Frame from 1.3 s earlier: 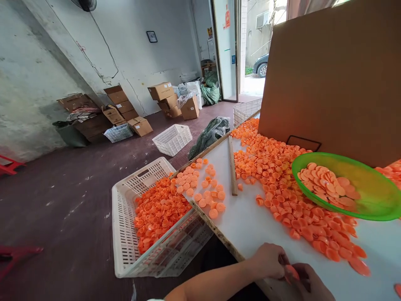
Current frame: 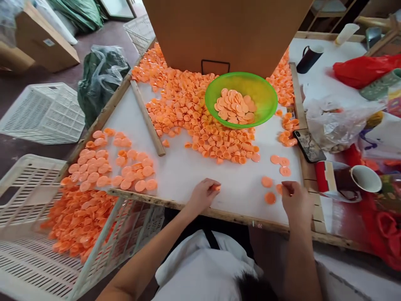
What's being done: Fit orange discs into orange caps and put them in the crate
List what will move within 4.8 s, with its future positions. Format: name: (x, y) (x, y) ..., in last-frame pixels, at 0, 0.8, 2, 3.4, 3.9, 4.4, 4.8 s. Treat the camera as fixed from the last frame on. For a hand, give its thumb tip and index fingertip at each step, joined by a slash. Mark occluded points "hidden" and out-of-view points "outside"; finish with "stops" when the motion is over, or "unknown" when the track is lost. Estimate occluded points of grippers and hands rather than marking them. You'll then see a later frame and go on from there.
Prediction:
orange disc: (280, 189) (217, 198) (212, 184) hidden hidden hidden hidden
orange disc: (267, 181) (267, 181) (267, 181) (267, 181) (267, 180) (255, 177) (243, 186)
orange cap: hidden hidden hidden hidden hidden (201, 174) (201, 189)
left hand: (217, 191)/(219, 186) (216, 199)/(216, 197) (211, 185)/(208, 187) (142, 175)/(144, 169) (207, 164)/(209, 157) (196, 174)/(202, 173) (196, 195)/(203, 190)
right hand: (284, 187)/(284, 185) (221, 203)/(221, 201) (210, 186)/(216, 185) (247, 188)/(249, 185) (264, 183)/(268, 176) (256, 177)/(257, 177) (244, 186)/(245, 186)

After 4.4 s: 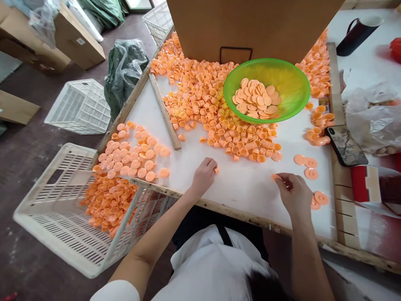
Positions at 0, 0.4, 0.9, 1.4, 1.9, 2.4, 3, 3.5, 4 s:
orange disc: (276, 177) (262, 186) (252, 189) (233, 190) (230, 189) (229, 184) (230, 184) (230, 187) (168, 173)
orange cap: (217, 170) (217, 185) (229, 189) (229, 189) (228, 194) (228, 189) hidden hidden hidden
left hand: (212, 169)/(218, 169) (212, 190)/(219, 186) (230, 193)/(232, 181) (227, 188)/(229, 182) (230, 189)/(229, 189) (233, 184)/(225, 188) (234, 186)/(228, 188) (237, 186)/(229, 186) (169, 169)/(169, 162)
right hand: (278, 177)/(278, 177) (264, 187)/(263, 186) (255, 192)/(256, 188) (236, 192)/(238, 190) (230, 190)/(233, 189) unknown

